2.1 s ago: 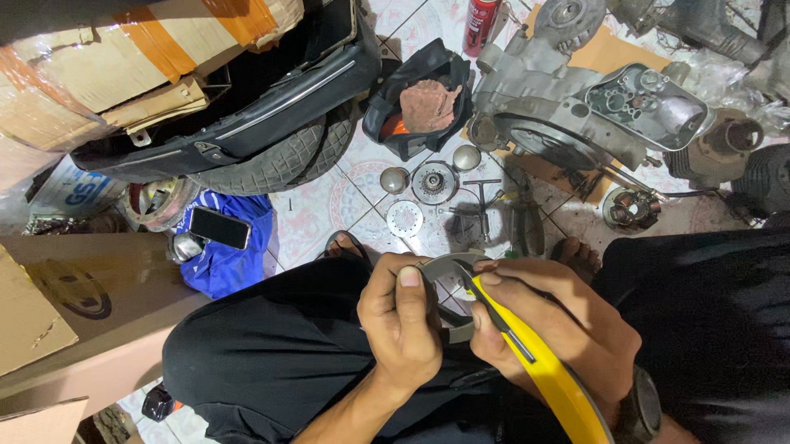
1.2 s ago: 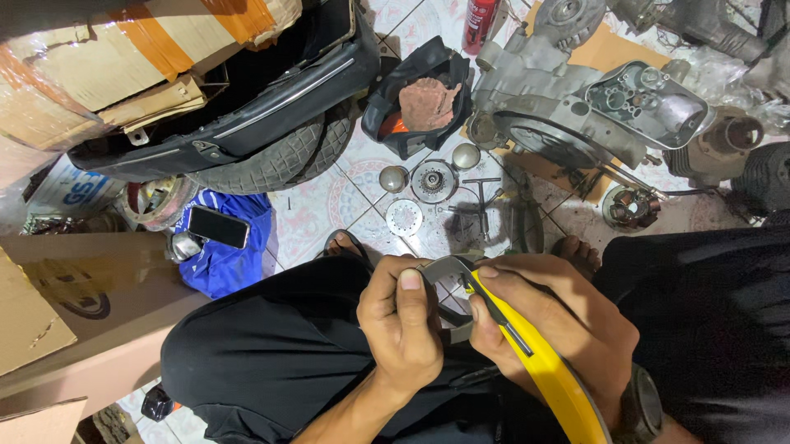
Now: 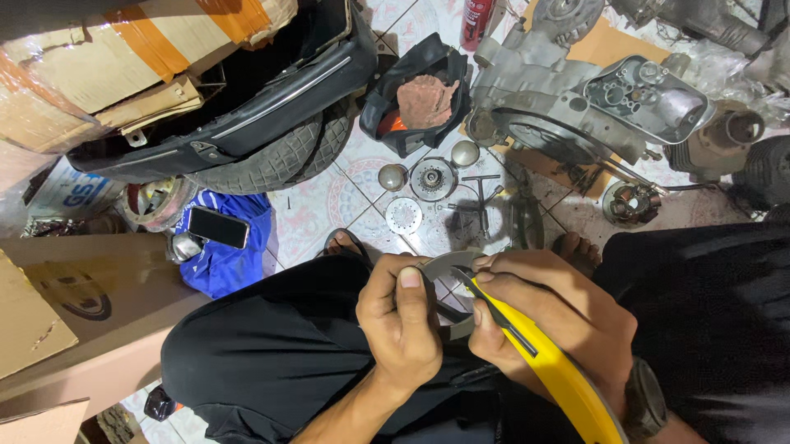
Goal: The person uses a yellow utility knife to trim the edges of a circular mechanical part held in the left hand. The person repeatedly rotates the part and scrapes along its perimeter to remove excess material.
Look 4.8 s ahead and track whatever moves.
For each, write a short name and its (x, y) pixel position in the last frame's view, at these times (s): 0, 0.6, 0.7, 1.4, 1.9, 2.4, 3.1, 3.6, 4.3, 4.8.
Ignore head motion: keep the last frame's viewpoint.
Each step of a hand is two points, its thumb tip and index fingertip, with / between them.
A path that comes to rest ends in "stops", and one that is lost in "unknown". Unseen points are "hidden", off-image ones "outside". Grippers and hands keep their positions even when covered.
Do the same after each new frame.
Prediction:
yellow utility knife: (551, 360) (580, 355) (582, 355) (568, 352) (576, 352) (573, 355) (580, 353) (580, 355) (573, 353) (562, 352)
right hand: (480, 307)/(474, 284) (485, 310)/(491, 277) (489, 302)/(496, 280) (489, 297)/(487, 274) (490, 301)/(491, 275) (490, 302)/(487, 278) (487, 303)/(492, 279) (490, 303)/(491, 280) (485, 299)/(490, 276) (489, 295)/(483, 274)

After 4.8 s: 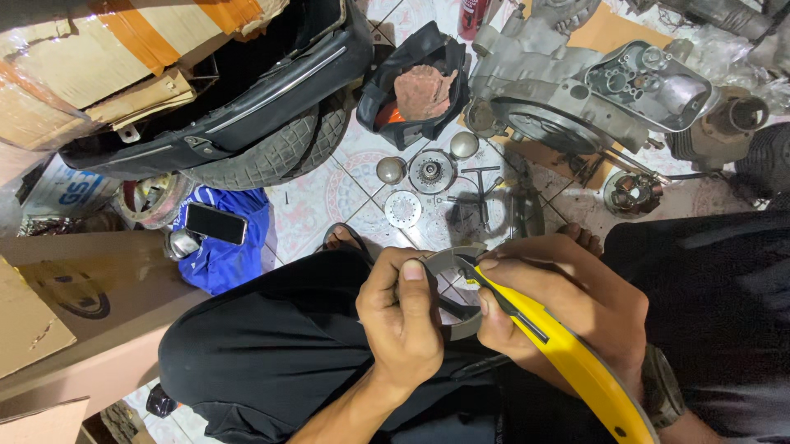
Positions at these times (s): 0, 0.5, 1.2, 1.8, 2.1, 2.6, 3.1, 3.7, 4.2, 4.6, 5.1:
yellow utility knife: (564, 348) (555, 353) (538, 349) (531, 351) (533, 351) (558, 351) (545, 349) (541, 352) (542, 350) stops
right hand: (489, 290)/(482, 268) (484, 295)/(478, 269) (472, 299)/(474, 267) (473, 296)/(473, 271) (478, 295)/(475, 273) (484, 292)/(481, 269) (477, 295)/(480, 266) (478, 291)/(478, 269) (476, 292)/(476, 269) (474, 286)/(477, 265) (478, 285)/(478, 265)

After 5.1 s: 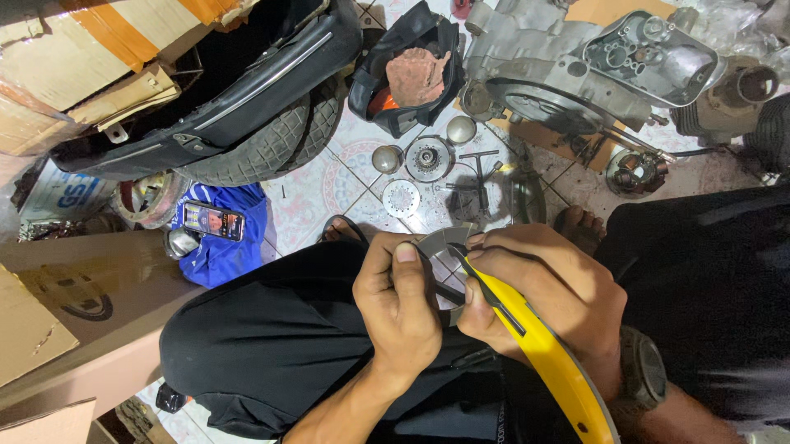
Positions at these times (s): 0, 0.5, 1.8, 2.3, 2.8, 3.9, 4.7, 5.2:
yellow utility knife: (539, 340) (544, 339) (546, 334) (561, 334) (554, 327) (573, 325) (564, 328) (555, 329)
left hand: (401, 249)/(417, 274) (408, 249)/(426, 271) (407, 248)/(423, 272) (409, 247)/(425, 269) (411, 248)/(428, 270) (414, 248)/(431, 268) stops
right hand: (468, 280)/(468, 259) (473, 281)/(473, 260) (472, 275)/(470, 258) (483, 274)/(481, 259) (479, 267)/(479, 248) (488, 266)/(488, 249) (485, 266)/(484, 246) (481, 267)/(484, 248)

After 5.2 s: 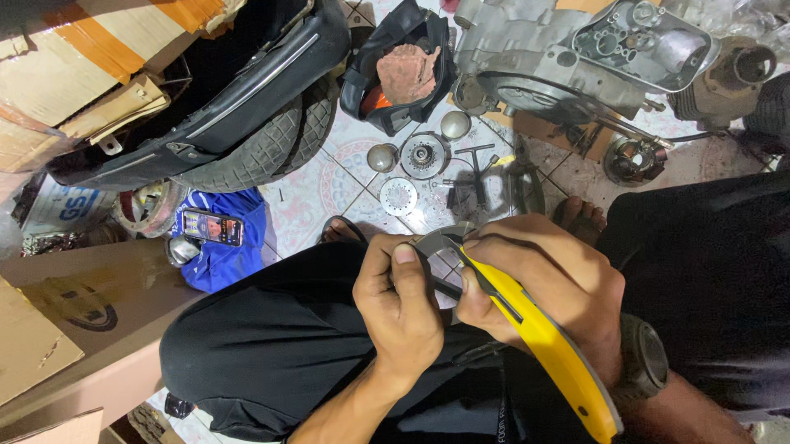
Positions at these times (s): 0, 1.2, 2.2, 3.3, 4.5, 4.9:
yellow utility knife: (539, 331) (556, 334) (565, 348) (567, 364) (568, 357) (582, 357)
left hand: (401, 250)/(422, 266) (399, 251)/(418, 271) (400, 259)/(418, 278) (403, 266)/(420, 283) stops
right hand: (464, 270)/(467, 250) (471, 276)/(471, 257) (482, 298)/(480, 267) (478, 309)/(477, 282) (475, 294)/(475, 271) (485, 303)/(480, 275)

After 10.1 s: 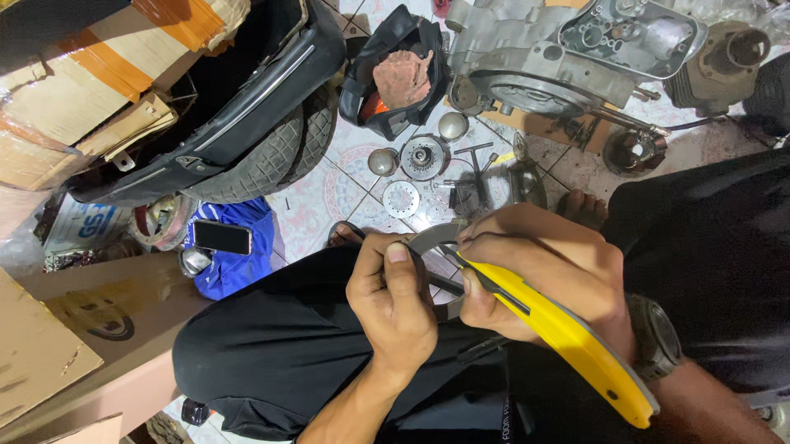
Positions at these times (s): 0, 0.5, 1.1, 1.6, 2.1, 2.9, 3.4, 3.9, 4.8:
yellow utility knife: (553, 322) (557, 321) (557, 316) (563, 313) (561, 315) (554, 313) (555, 313) (556, 314) (619, 294)
left hand: (394, 249)/(413, 271) (392, 250)/(411, 273) (393, 251)/(411, 272) (393, 250)/(414, 270) (394, 251)/(412, 272) (394, 250)/(414, 270) (394, 247)/(413, 270) (396, 249)/(413, 270) (435, 265)/(426, 259)
right hand: (464, 271)/(459, 255) (465, 275)/(459, 255) (466, 275)/(461, 248) (468, 274)/(464, 248) (467, 277)/(463, 251) (464, 270)/(461, 247) (466, 271)/(463, 247) (465, 272)/(461, 249) (502, 253)/(514, 232)

